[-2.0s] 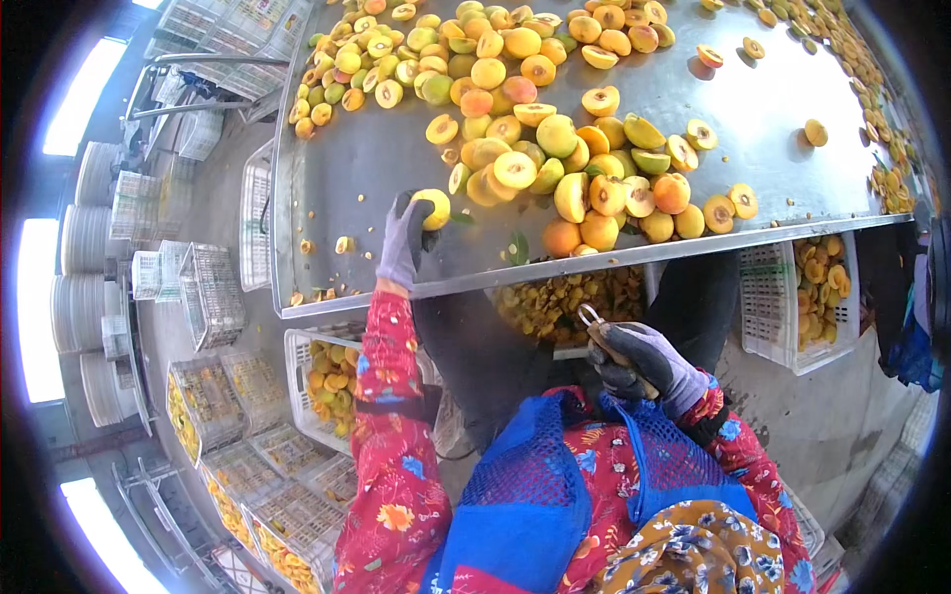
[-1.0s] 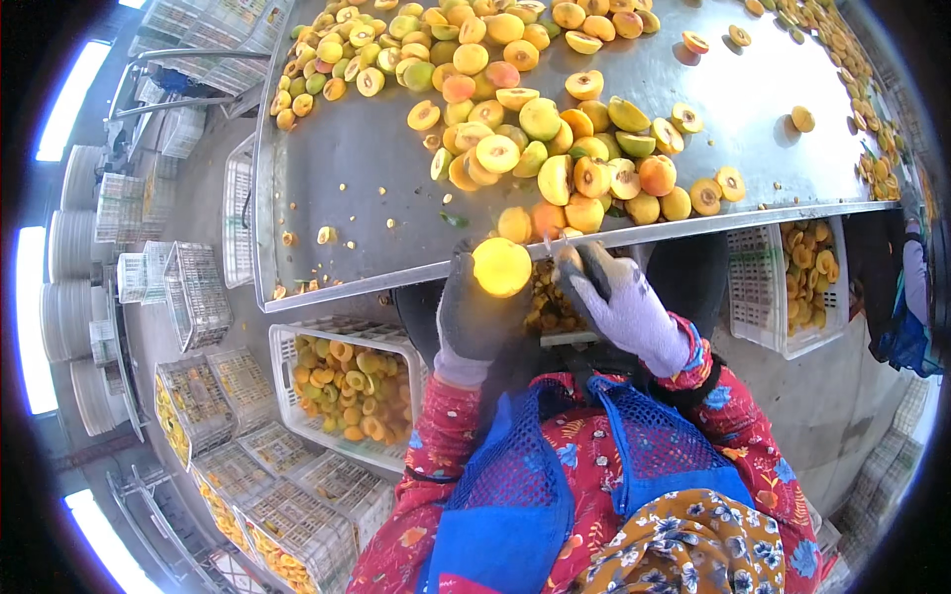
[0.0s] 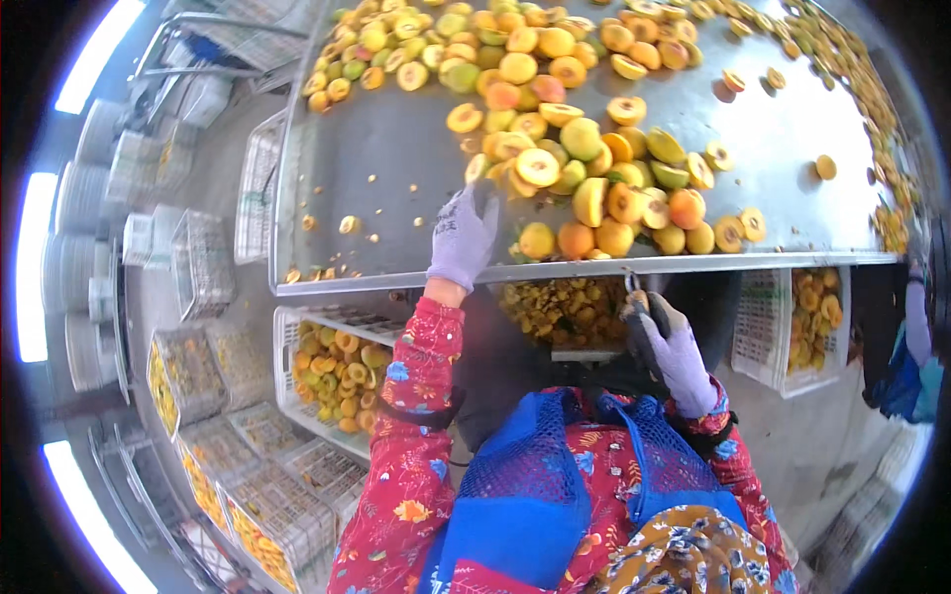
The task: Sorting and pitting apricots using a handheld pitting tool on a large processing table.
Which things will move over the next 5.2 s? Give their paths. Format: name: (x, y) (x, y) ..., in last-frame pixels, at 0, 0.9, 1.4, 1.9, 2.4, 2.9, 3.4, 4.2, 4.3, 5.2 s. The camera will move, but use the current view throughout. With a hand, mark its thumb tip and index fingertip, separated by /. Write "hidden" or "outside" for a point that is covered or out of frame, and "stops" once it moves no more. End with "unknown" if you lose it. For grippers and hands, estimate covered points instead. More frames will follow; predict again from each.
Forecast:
metal loop pitting tool: (635, 296) (629, 307) (630, 307) (599, 305) (599, 340) (637, 324) (623, 287) (586, 330) (585, 334) (615, 292)
golden apricot half: (536, 241) (423, 282) hidden hidden hidden hidden hidden hidden hidden hidden
yellow apricot half: (536, 168) (536, 168) (530, 166) (565, 284) (592, 312) (525, 307) hidden hidden hidden hidden
orange apricot half: hidden hidden hidden (545, 204) (545, 204) (545, 204) (539, 198) (580, 311) (582, 312) hidden
left hand: (496, 200)/(489, 189) (447, 297)/(425, 265) (516, 172)/(491, 146) (580, 284)/(567, 251) (581, 297)/(582, 283) (520, 306)/(513, 281) (536, 196)/(516, 180) (582, 318)/(572, 278) (574, 313)/(566, 276) (474, 206)/(449, 186)
right hand: (636, 318)/(632, 311) (630, 328)/(629, 325) (637, 327)/(635, 318) (605, 336)/(620, 323) (595, 359)/(597, 358) (651, 312)/(641, 355) (630, 300)/(622, 325) (584, 353)/(598, 340) (582, 362)/(591, 347) (622, 298)/(614, 327)

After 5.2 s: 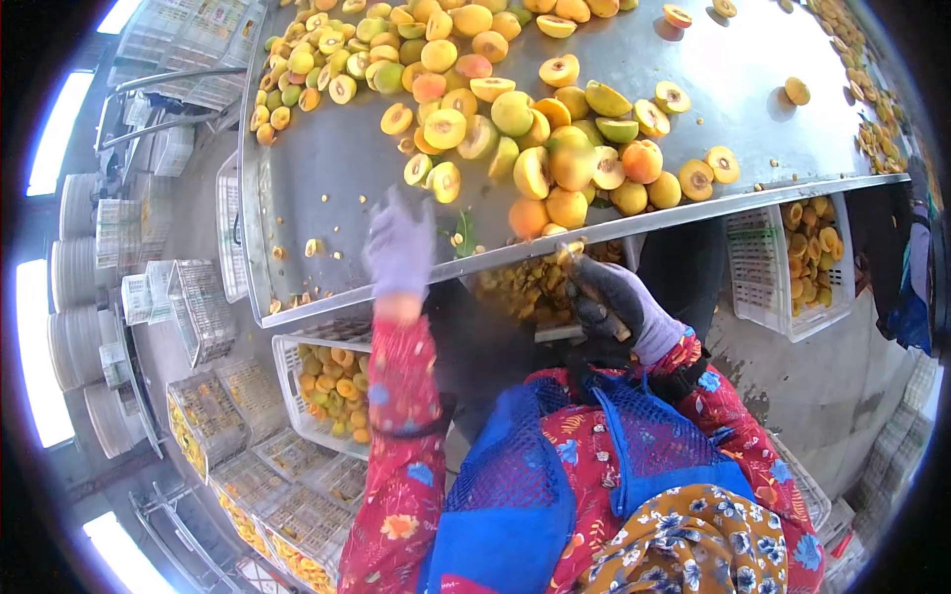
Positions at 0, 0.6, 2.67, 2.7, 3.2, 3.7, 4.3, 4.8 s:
metal loop pitting tool: (572, 267) (540, 296) (571, 322) (570, 321) (574, 306) (583, 297) (548, 316) (546, 322)
yellow apricot half: (443, 181) (501, 273) (568, 299) (567, 297) hidden hidden hidden hidden
pale greenish apricot half: (418, 169) (418, 169) (418, 169) (418, 169) (418, 169) (448, 182) (529, 305) (533, 310)
left hand: (417, 208)/(391, 193) (510, 268)/(503, 238) (561, 298)/(565, 279) (559, 293)/(560, 275) (367, 321)/(350, 317) (449, 184)/(421, 166) (541, 308)/(528, 272) (525, 296)/(527, 282)
right hand: (580, 273)/(579, 304) (548, 326)/(549, 313) (583, 309)/(589, 349) (583, 307)/(589, 347) (579, 302)/(584, 337) (590, 293)/(587, 322) (555, 345)/(557, 325) (556, 355)/(554, 332)

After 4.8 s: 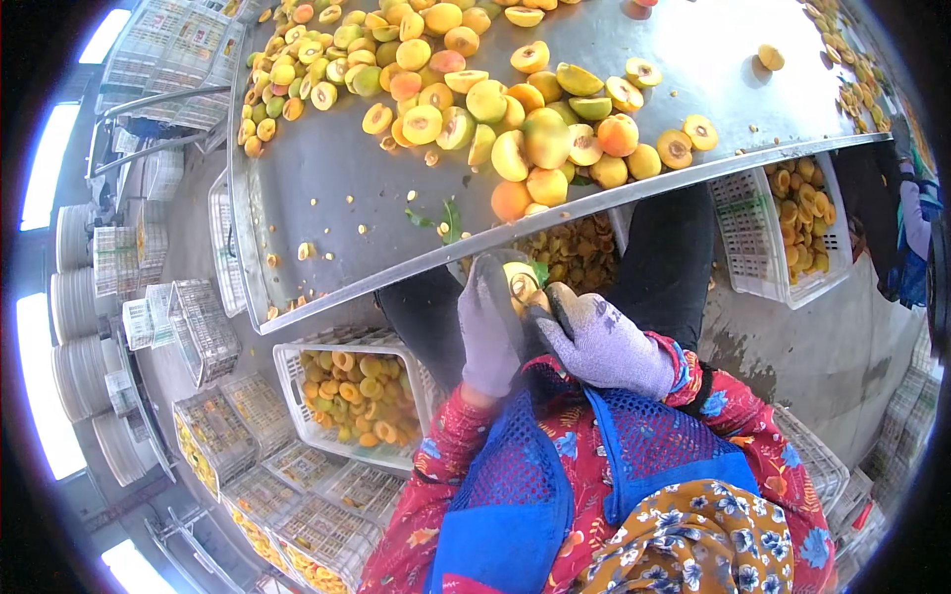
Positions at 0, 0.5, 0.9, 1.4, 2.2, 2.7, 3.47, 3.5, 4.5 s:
metal loop pitting tool: (535, 298) (547, 305) (553, 290) (544, 302) (579, 303) (580, 251) (550, 280) (549, 279) (574, 285)
pale greenish apricot half: (519, 284) (538, 285) (535, 266) (546, 281) (526, 265) hidden hidden hidden hidden
orange blushed apricot half: (511, 200) (511, 200) (511, 200) (511, 200) (511, 200) (511, 200) (498, 262) (505, 264) (517, 249)
left hand: (511, 273)/(513, 260) (513, 278)/(521, 259) (543, 271)/(528, 242) (538, 276)/(514, 245) (534, 276)/(514, 254) (412, 269)/(390, 251) (473, 238)/(501, 226) (491, 250)/(508, 230) (514, 257)/(500, 235)
right hand: (547, 331)/(545, 309) (558, 351)/(545, 320) (554, 320)/(552, 312) (550, 352)/(536, 314) (589, 282)/(599, 330) (583, 252)/(587, 284) (562, 313)/(560, 289) (560, 311)/(563, 290) (581, 272)/(590, 315)

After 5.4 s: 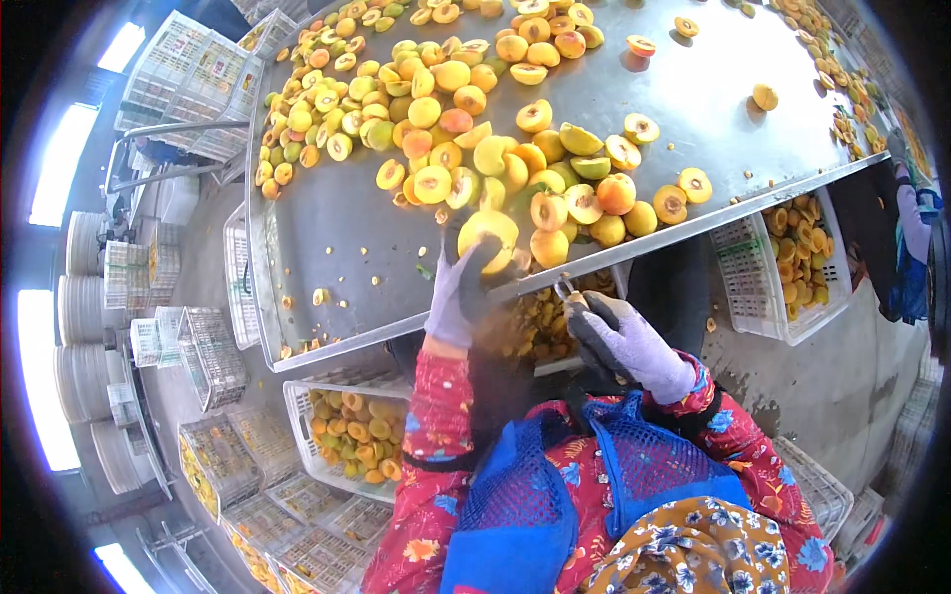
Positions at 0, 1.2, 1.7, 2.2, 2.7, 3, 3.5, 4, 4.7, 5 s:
metal loop pitting tool: (572, 300) (553, 342) (550, 326) (552, 317) (517, 312) (522, 317) (538, 337) (565, 325) (562, 312) (530, 305)
large yellow apricot half: (487, 238) (544, 315) (381, 361) hidden hidden hidden hidden hidden hidden hidden
yellow apricot half: (432, 184) (432, 184) (432, 184) (432, 184) (465, 271) (503, 302) (519, 311) (366, 396) hidden hidden
yellow-green apricot half: hidden (458, 193) (458, 193) (458, 193) (458, 193) (458, 193) (458, 193) (458, 193) (475, 227) (495, 286)
left hand: (500, 243)/(488, 223) (533, 320)/(530, 288) (399, 366)/(372, 352) (408, 204)/(385, 183) (474, 283)/(461, 255) (512, 314)/(497, 283) (512, 319)/(509, 290) (381, 378)/(367, 374) (481, 228)/(466, 221) (505, 298)/(488, 259)
right hand: (574, 315)/(577, 331) (564, 327)/(568, 365) (568, 318)/(554, 347) (568, 310)/(564, 341) (524, 332)/(523, 343) (534, 355)/(521, 332) (551, 321)/(551, 362) (575, 322)/(579, 353) (567, 331)/(568, 335) (545, 342)/(534, 316)

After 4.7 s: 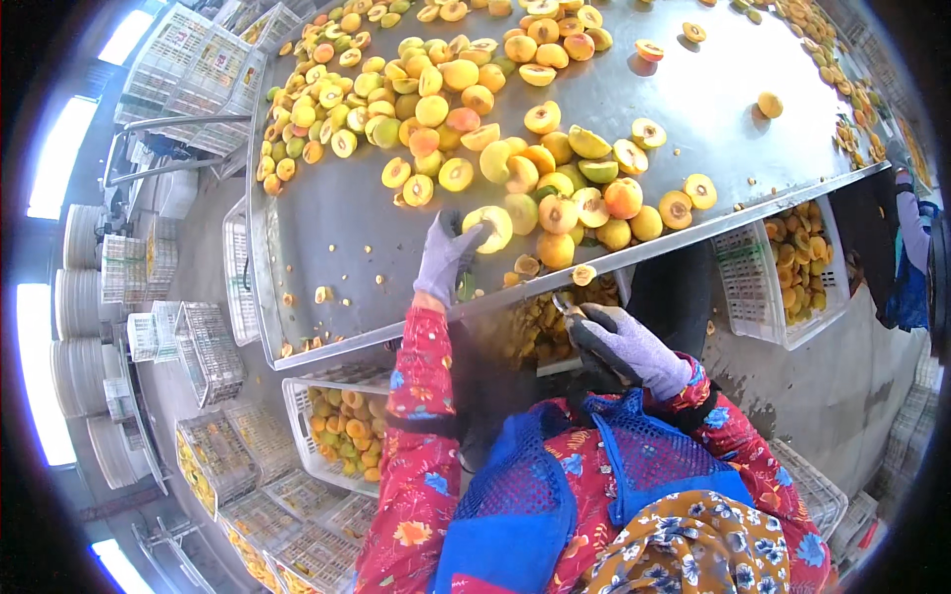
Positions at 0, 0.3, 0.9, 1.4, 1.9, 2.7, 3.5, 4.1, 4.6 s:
metal loop pitting tool: (571, 313) (541, 306) (546, 331) (569, 332) (558, 336) (573, 315) (531, 346) (536, 347) (546, 341)
yellow-green apricot half: (487, 227) (511, 288) (536, 309) (560, 308) (472, 310) hidden hidden hidden hidden
small yellow apricot half: (418, 190) (418, 190) (418, 190) (418, 190) (418, 190) (443, 211) (520, 326) (524, 324) (538, 322)
left hand: (491, 228)/(475, 220) (515, 299)/(499, 259) (514, 313)/(501, 284) (538, 298)/(546, 282) (475, 315)/(459, 298) (443, 208)/(426, 193) (509, 321)/(497, 297) (501, 321)/(496, 303) (540, 321)/(525, 296)
right hand: (576, 333)/(576, 337) (554, 343)/(544, 317) (548, 353)/(544, 351) (580, 316)/(585, 351) (573, 318)/(561, 353) (576, 324)/(578, 342) (539, 380)/(536, 351) (549, 328)/(549, 372) (561, 329)/(570, 361)

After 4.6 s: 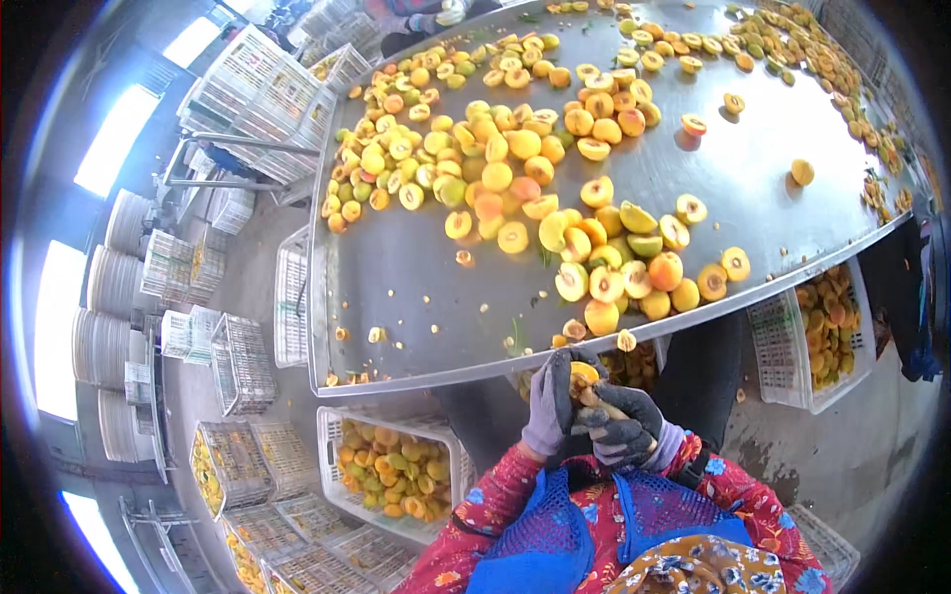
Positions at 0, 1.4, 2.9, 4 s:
metal loop pitting tool: (588, 396) (587, 378) (598, 405) (617, 414)
yellow apricot half: (513, 236) (557, 355) (599, 386) (566, 376)
left hand: (584, 379)/(573, 355) (560, 374)/(544, 335) (575, 376)/(579, 360) (570, 377)/(544, 356)
right hand: (602, 387)/(608, 415) (592, 406)/(599, 396) (598, 447)/(585, 431) (626, 401)/(621, 431)

